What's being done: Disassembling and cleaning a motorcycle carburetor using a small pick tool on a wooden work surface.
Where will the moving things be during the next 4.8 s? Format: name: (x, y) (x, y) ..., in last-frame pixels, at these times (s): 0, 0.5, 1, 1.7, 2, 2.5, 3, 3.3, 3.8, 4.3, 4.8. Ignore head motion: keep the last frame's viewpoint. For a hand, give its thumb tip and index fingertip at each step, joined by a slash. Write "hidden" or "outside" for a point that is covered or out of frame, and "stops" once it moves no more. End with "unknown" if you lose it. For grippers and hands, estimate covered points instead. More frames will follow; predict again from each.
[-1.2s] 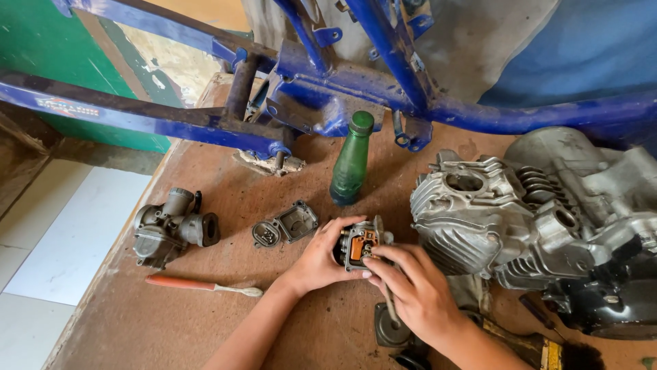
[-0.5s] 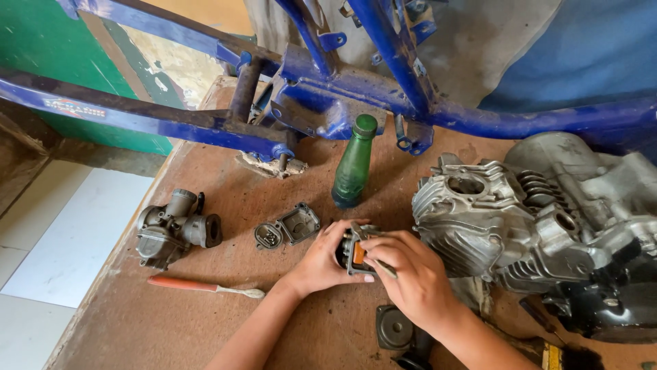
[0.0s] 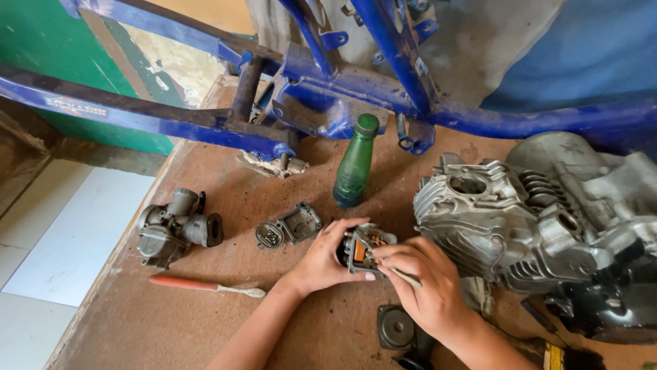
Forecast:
carburetor body with orange float: (364, 249) (370, 249) (371, 252) (371, 253) (374, 249) (379, 234) (375, 228) (379, 232) (367, 254) (368, 281) (366, 286)
beige toothbrush-like cleaning tool: (396, 270) (413, 308) (434, 318) (458, 318) (445, 315) (414, 285) (415, 286) (416, 292) (432, 301) (432, 302) (429, 296)
left hand: (370, 281)/(368, 220) (369, 279)/(367, 220) (372, 281)/(368, 223) (361, 274)/(377, 223) (379, 261)/(365, 201) (370, 261)/(371, 208) (376, 264)/(345, 199) (383, 269)/(357, 202) (350, 284)/(358, 218) (351, 313)/(377, 249) (346, 317)/(376, 258)
right hand: (381, 267)/(386, 260) (412, 324)/(422, 322) (431, 329)/(443, 327) (455, 325)/(462, 325) (436, 324)/(443, 319) (409, 302)/(403, 287) (408, 302)/(403, 288) (409, 310)/(405, 297) (431, 318)/(437, 297) (439, 312)/(440, 303) (442, 301)/(436, 296)

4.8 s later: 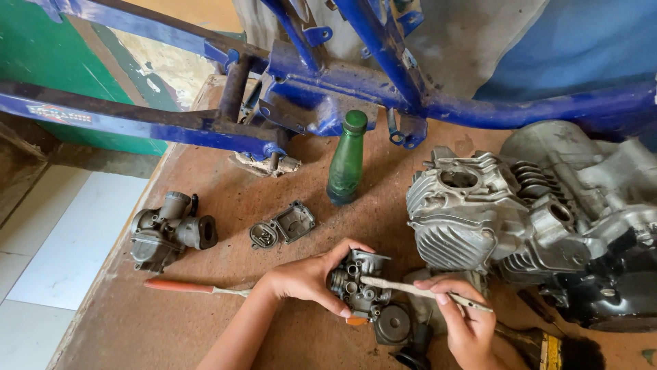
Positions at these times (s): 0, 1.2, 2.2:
beige toothbrush-like cleaning tool: (425, 293) (430, 282) (398, 266)
left hand: (341, 316)/(370, 256) (342, 318)/(371, 255) (346, 314)/(354, 218)
right hand: (438, 297)/(432, 293) (437, 291)/(437, 281) (400, 278)/(394, 269)

